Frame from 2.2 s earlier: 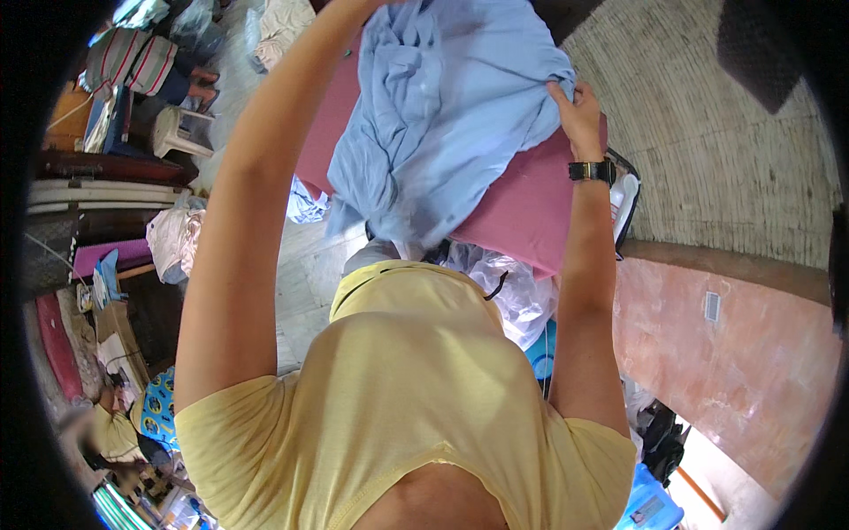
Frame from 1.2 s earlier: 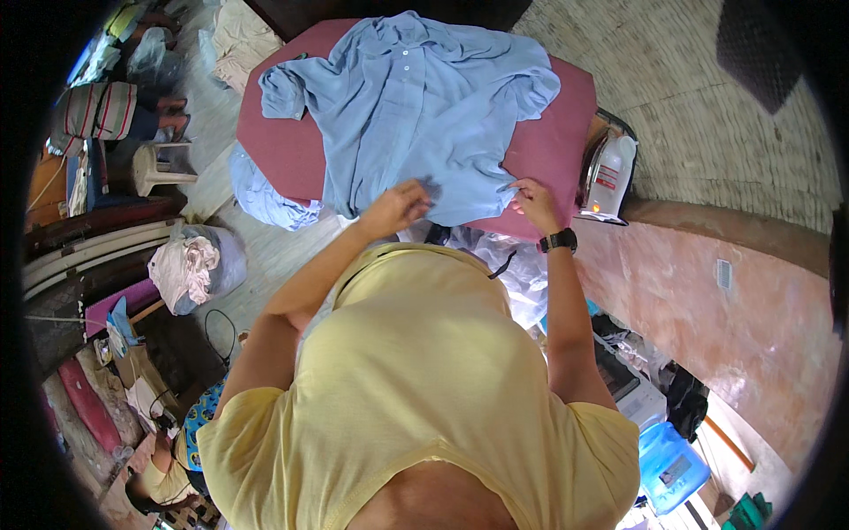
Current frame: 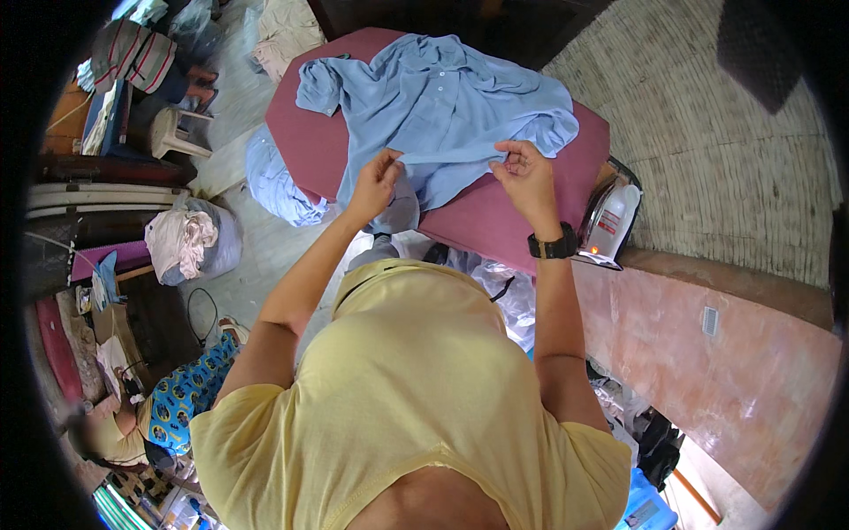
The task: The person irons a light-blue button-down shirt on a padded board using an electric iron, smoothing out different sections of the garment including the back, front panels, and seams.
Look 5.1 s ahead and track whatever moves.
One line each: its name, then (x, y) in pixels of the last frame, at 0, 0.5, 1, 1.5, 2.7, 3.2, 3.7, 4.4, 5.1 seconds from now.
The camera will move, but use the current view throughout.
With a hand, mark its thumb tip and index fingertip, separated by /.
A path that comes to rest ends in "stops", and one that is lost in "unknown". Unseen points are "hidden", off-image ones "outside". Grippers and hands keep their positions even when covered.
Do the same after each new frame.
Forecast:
light-blue button-down shirt: (435, 113) (406, 138) (428, 140) (410, 140) (356, 20) (261, 40) (121, 103) (457, 148) (454, 147)
left hand: (404, 169)/(405, 163) (288, 187)/(286, 179) (357, 207)/(349, 205) (477, 172)/(457, 160) (91, 133)/(91, 103) unknown
right hand: (497, 161)/(500, 151) (584, 95)/(593, 89) (618, 87)/(609, 61) (508, 59)/(510, 54) unknown

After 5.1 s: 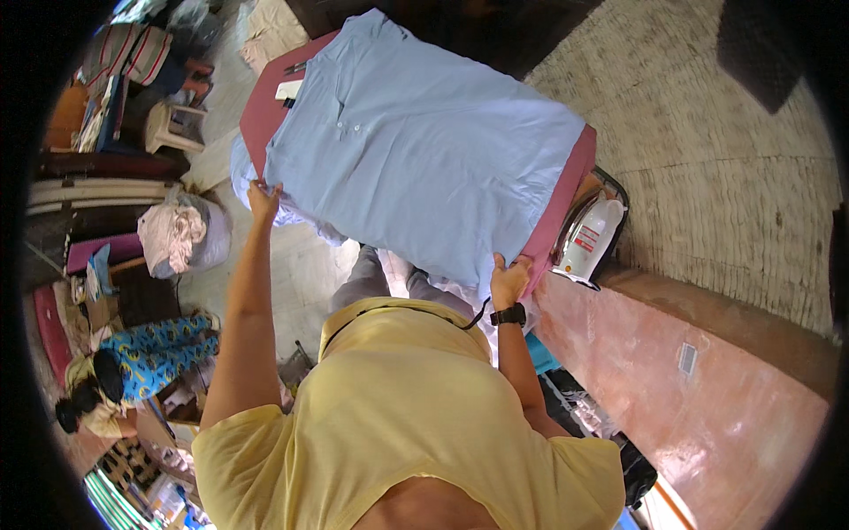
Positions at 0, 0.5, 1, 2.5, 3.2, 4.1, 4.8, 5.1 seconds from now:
light-blue button-down shirt: (427, 152) (409, 144) (421, 140) (429, 151) (403, 154) (389, 137) (391, 127) (388, 125)
left hand: (278, 187)/(266, 181) (263, 187)/(256, 187) (376, 33)/(370, 22) (350, 32)/(345, 30) (294, 120)/(283, 114) (295, 146)/(286, 141) (306, 114)/(292, 92) (293, 115)/(284, 111)
right hand: (495, 256)/(516, 258) (505, 270)/(527, 270) (512, 180)/(538, 171) (579, 128)/(587, 139) (469, 66)/(478, 50) (323, 55)/(322, 57) (339, 114)/(343, 95) (332, 123)/(343, 100)

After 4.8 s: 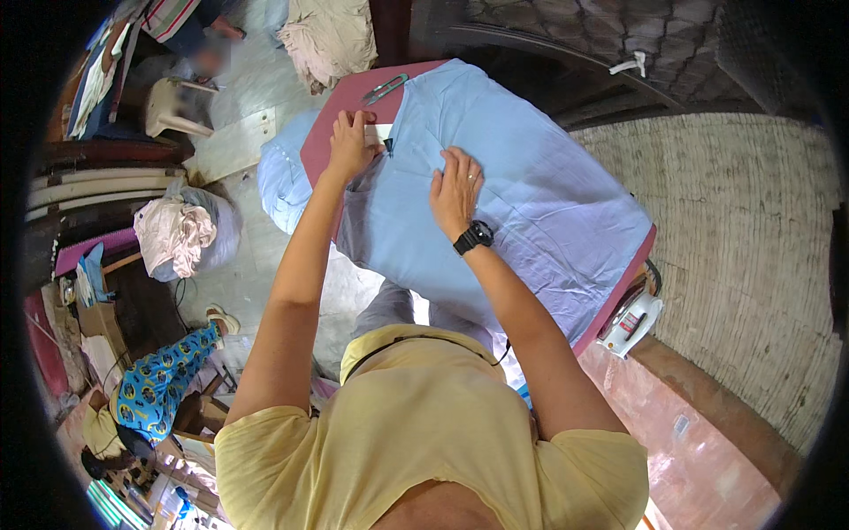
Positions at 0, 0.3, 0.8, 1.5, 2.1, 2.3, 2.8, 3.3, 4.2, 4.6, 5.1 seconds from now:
light-blue button-down shirt: (491, 199) (490, 199) (496, 208) (500, 218) (510, 222) (509, 219) (523, 223) (522, 226) (522, 220) stops
flat white rectangular card: (377, 134) (370, 130) (349, 105) stops
left hand: (380, 148)/(365, 117) (364, 146)/(350, 137) (392, 129)/(376, 118) (403, 137)/(390, 127) (553, 261)/(562, 257) (550, 252)/(557, 249) (588, 290)/(597, 286) (599, 286)/(602, 288) (572, 278)/(574, 270) (563, 264)/(564, 258) (561, 281)/(579, 275)
right hand: (437, 172)/(446, 151) (425, 179)/(443, 154) (514, 226)/(534, 213) (588, 285)/(594, 292) (595, 297)/(609, 293) (564, 326)/(575, 327) (562, 336)/(567, 338) (550, 349)/(556, 351) (580, 294)/(589, 288) (575, 288)/(593, 279) (576, 289)/(598, 281)

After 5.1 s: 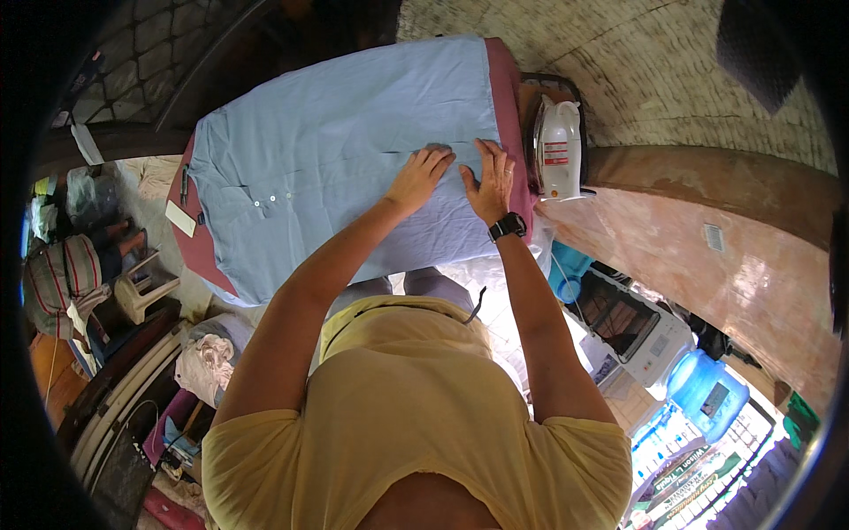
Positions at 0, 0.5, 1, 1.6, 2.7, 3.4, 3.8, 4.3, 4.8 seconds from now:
white electric iron: (557, 150) (557, 150) (557, 150) (557, 150) (485, 163) (489, 159) (488, 160) (490, 158) (494, 170)
left hand: (440, 174)/(453, 153) (445, 178)/(457, 150) (445, 181)/(464, 168) (454, 203)/(469, 171) (456, 174)/(452, 134) (416, 161)/(411, 149) (405, 152)/(400, 141) (432, 200)/(444, 169) (429, 202)/(425, 169)
right hand: (466, 168)/(480, 141) (469, 170)/(486, 142) (468, 168)/(485, 142) (551, 146)/(571, 135) (480, 149)/(507, 161) (478, 140)/(504, 161) (478, 139)/(507, 160) (478, 146)/(510, 156) (486, 186)/(506, 158)

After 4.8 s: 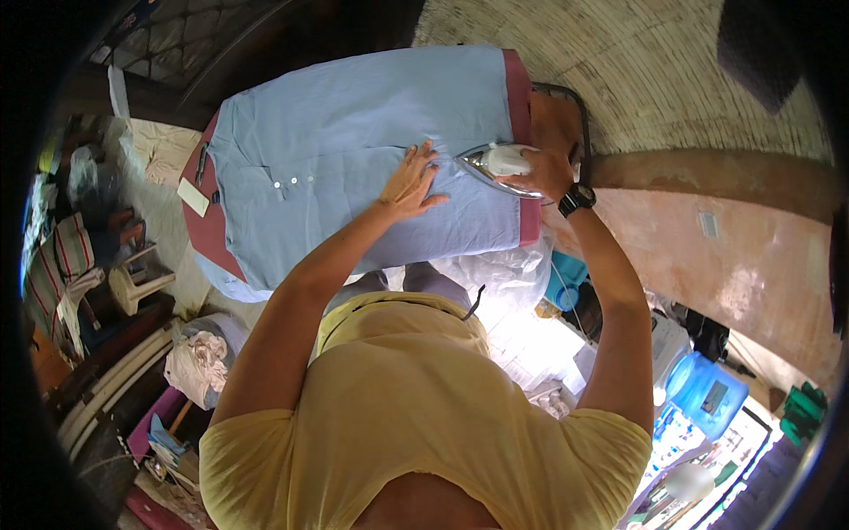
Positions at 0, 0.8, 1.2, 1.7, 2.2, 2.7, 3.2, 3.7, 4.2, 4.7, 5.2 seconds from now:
white electric iron: (507, 168) (498, 163) (494, 164) (497, 164) (460, 167) (456, 170) (448, 153) (414, 148) (389, 172) (347, 166) (364, 172)
left hand: (444, 197)/(441, 165) (266, 207)/(246, 207) (250, 184)/(240, 192) (231, 181)/(226, 191) stops
right hand: (501, 181)/(518, 158) (499, 174)/(515, 155) (498, 175)/(511, 153) (503, 180)/(515, 153) (462, 189)/(475, 163) (460, 189)/(480, 165) (446, 172)/(464, 145) (415, 170)/(433, 139) (392, 188)/(407, 157) (352, 192)/(369, 162) (366, 193)/(381, 164)

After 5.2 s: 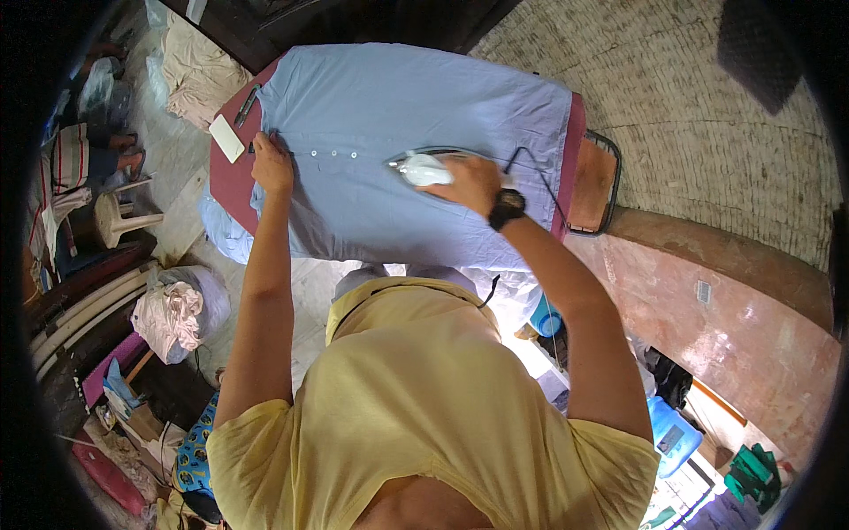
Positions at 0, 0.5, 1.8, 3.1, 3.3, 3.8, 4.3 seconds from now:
light-blue button-down shirt: (411, 154) (409, 155) (389, 163) (398, 156) stops
white electric iron: (435, 170) (476, 171) (315, 129) (353, 194) (338, 187) (333, 189) (300, 185)
left hand: (275, 135)/(267, 142) (274, 136)/(266, 141) (262, 155)/(260, 155) (277, 169)/(268, 172) (278, 169)/(269, 171) (279, 168)/(272, 166) (272, 176)/(271, 167)
right hand: (424, 189)/(443, 165) (468, 190)/(487, 164) (304, 139)/(324, 112) (338, 202)/(370, 184) (320, 200)/(353, 185) (312, 200)/(340, 186) (281, 195)/(306, 186)

